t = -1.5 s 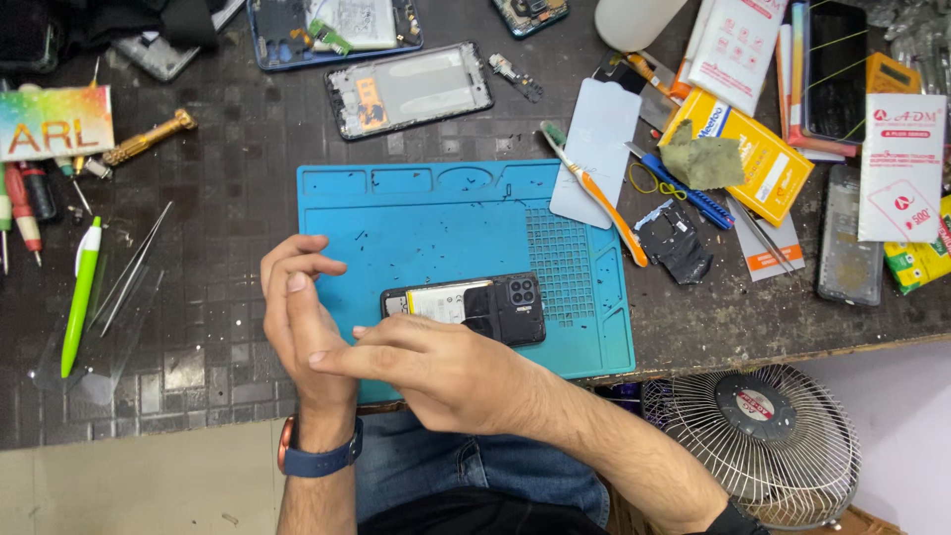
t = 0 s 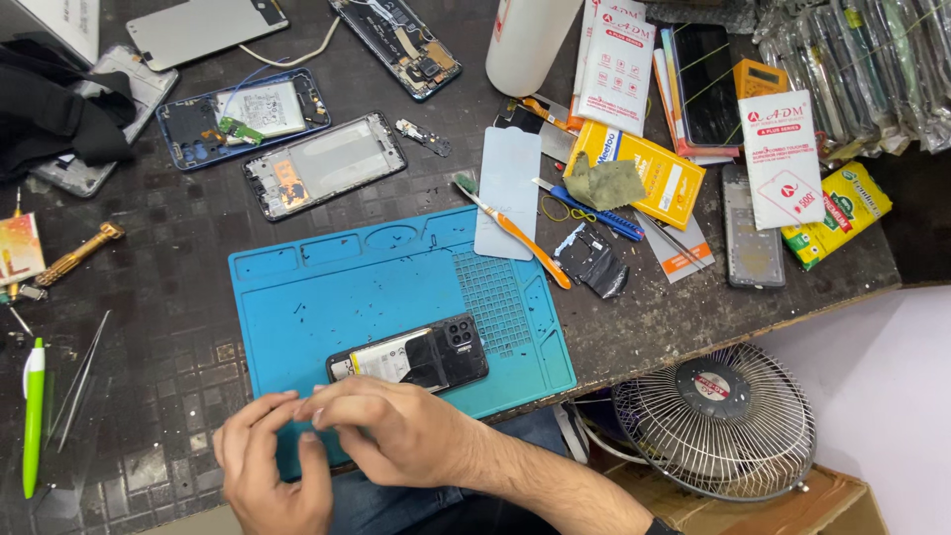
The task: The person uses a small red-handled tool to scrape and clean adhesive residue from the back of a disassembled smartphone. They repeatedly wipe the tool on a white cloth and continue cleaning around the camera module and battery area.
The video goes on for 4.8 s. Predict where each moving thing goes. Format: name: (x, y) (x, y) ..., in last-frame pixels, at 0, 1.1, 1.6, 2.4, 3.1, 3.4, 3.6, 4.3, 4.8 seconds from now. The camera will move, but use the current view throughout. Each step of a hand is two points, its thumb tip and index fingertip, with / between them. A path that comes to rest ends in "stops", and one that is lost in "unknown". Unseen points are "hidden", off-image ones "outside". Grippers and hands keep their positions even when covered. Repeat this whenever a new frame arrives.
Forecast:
small red-handled screwdriver: hidden (334, 398) (329, 401) (331, 393) (363, 375) (320, 411) (326, 415) (322, 387) (303, 415)
left hand: (307, 431)/(301, 405) outside outside (296, 435)/(276, 406) (324, 431)/(317, 395) (304, 439)/(303, 401) (300, 440)/(298, 406) (289, 444)/(289, 410) (291, 439)/(289, 407)
right hand: (337, 427)/(329, 409) (336, 413)/(331, 396) (339, 417)/(328, 406) (341, 418)/(336, 391) (361, 391)/(373, 349) (330, 429)/(323, 407) (326, 430)/(321, 407) (331, 417)/(315, 387) (328, 433)/(290, 415)

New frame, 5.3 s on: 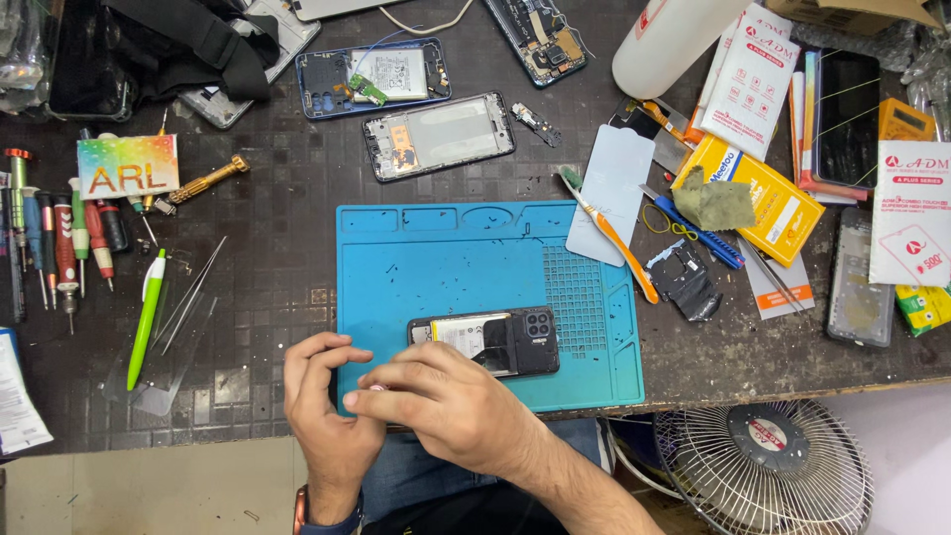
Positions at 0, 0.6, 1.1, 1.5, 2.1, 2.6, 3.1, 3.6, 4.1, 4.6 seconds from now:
small red-handled screwdriver: (376, 388) (392, 377) (404, 368) (414, 361) (414, 362) (410, 367) (418, 365) (423, 341) (453, 320) (435, 329)
left hand: (369, 379)/(361, 354) (364, 379)/(359, 355) (351, 385)/(355, 359) (353, 381)/(356, 358) (353, 383)/(356, 359) (361, 383)/(363, 356) (366, 386)/(369, 353) (397, 380)/(387, 346) (399, 356)/(387, 342) (400, 356)/(389, 336)
right hand: (383, 406)/(353, 396) (391, 394)/(368, 378) (413, 388)/(411, 369) (413, 377)/(418, 363) (413, 382)/(416, 365) (403, 381)/(405, 368) (412, 389)/(429, 361) (421, 363)/(431, 331) (446, 333)/(484, 301) (426, 347)/(448, 319)

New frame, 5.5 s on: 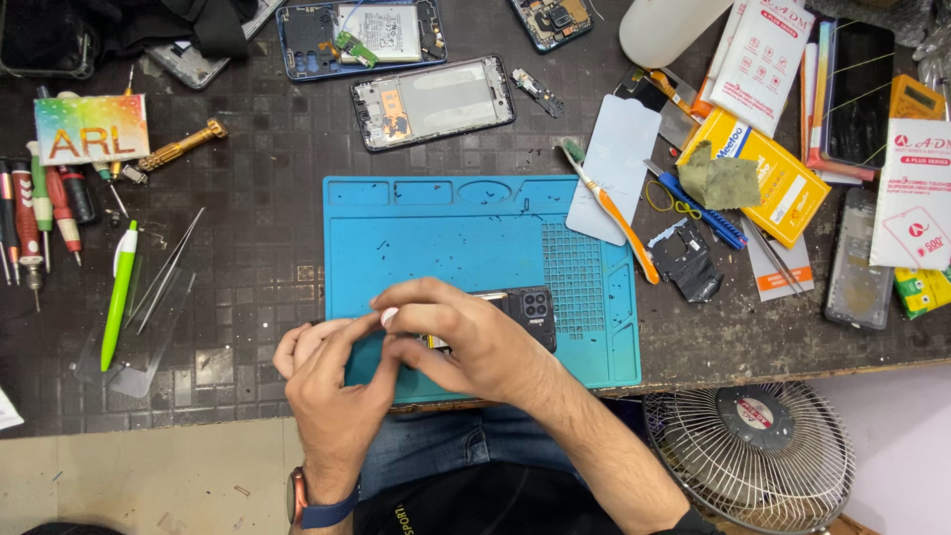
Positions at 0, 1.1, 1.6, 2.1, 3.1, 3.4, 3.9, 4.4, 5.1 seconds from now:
small red-handled screwdriver: (391, 318) (396, 320) (404, 311) (400, 308) (371, 327) (380, 321) (386, 319) stops
right hand: (398, 353)/(401, 321) (400, 343)/(397, 322) (412, 333)/(410, 307) (399, 332)/(404, 298) (402, 342)/(373, 330) (401, 341)/(375, 329) (397, 351)/(391, 322) (399, 340)/(392, 318) (395, 341)/(392, 313)

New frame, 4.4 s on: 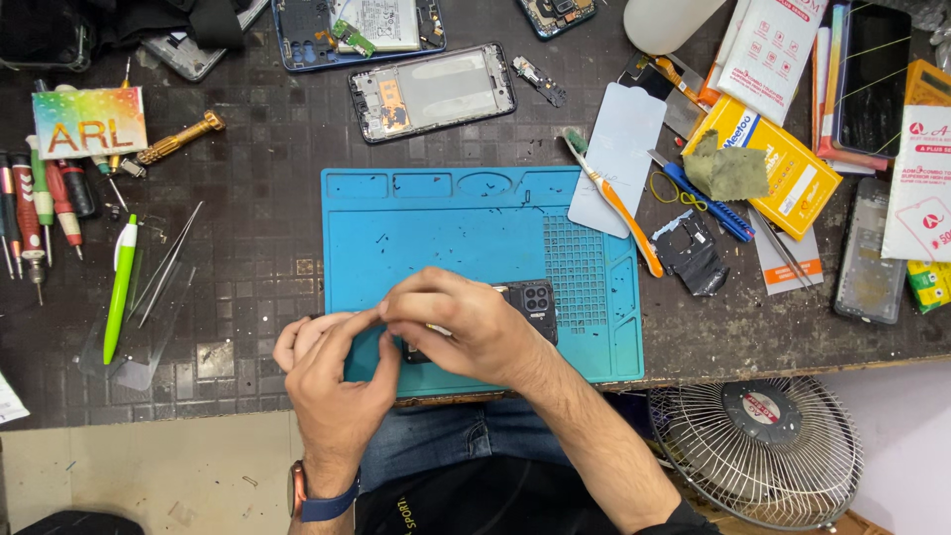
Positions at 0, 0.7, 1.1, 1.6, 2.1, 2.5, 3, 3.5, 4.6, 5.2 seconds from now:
small red-handled screwdriver: (385, 309) (385, 311) (397, 304) (413, 296) (424, 275) (413, 286) (397, 278) (407, 285) stops
right hand: (395, 334)/(387, 312) (391, 335)/(386, 307) (396, 326)/(398, 293) (411, 314)/(419, 281) (424, 287)/(442, 253) (409, 299)/(423, 268) (398, 311)/(405, 280) (399, 304)/(408, 281) (397, 307)/(400, 282) (395, 323)/(408, 287)

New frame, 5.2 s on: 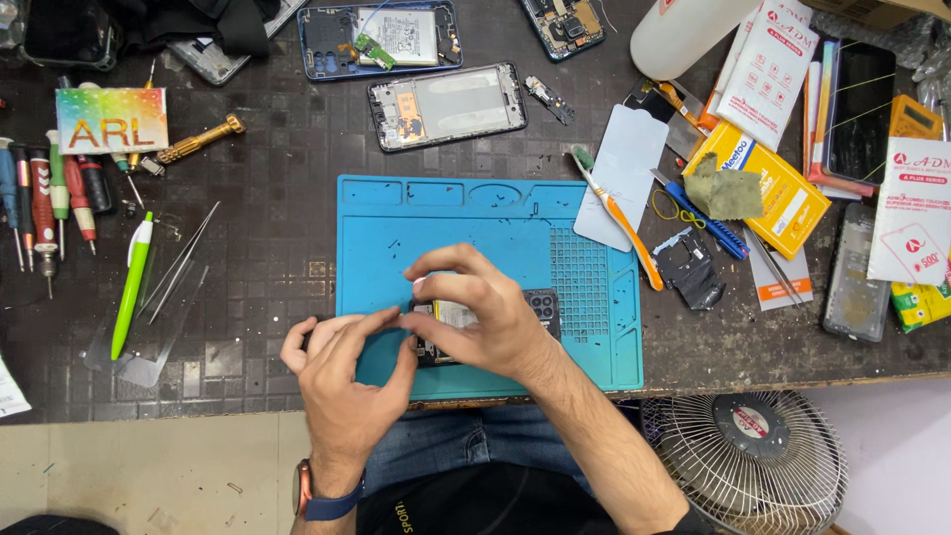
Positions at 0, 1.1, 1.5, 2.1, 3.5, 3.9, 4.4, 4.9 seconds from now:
small red-handled screwdriver: (419, 288) (427, 279) (429, 278) (444, 277) (418, 346) (391, 380) (384, 380) (382, 378)
left hand: (411, 342)/(395, 314) (408, 336)/(394, 312) (410, 334)/(396, 312) (402, 326)/(393, 314) (395, 325)/(380, 313) (393, 328)/(377, 312) (390, 323)/(372, 316) (387, 320)/(370, 314)
right hand: (410, 322)/(427, 285) (416, 299)/(431, 271) (427, 295)/(438, 266) (438, 292)/(468, 251) (408, 374)/(421, 340) (403, 397)/(383, 384) (399, 397)/(389, 380) (394, 396)/(376, 382)

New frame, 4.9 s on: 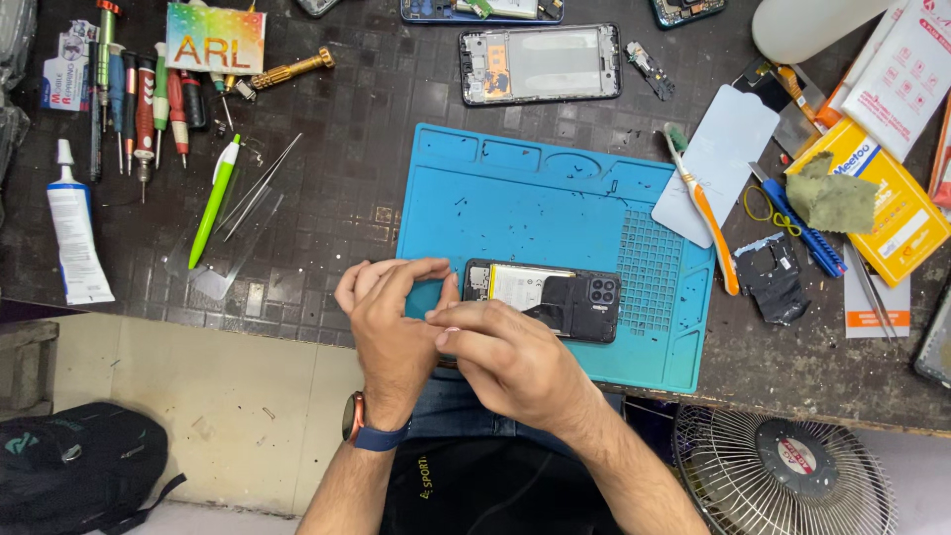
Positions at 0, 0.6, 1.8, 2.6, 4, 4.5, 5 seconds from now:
small red-handled screwdriver: (449, 333) (451, 337) (468, 332) (479, 315) (472, 326) (468, 325) (473, 332)
right hand: (455, 352)/(445, 335) (456, 352)/(446, 344) (466, 354)/(465, 332) (472, 340)/(488, 312) (471, 353)/(475, 338) (471, 349)/(468, 327) (477, 353)/(478, 335)

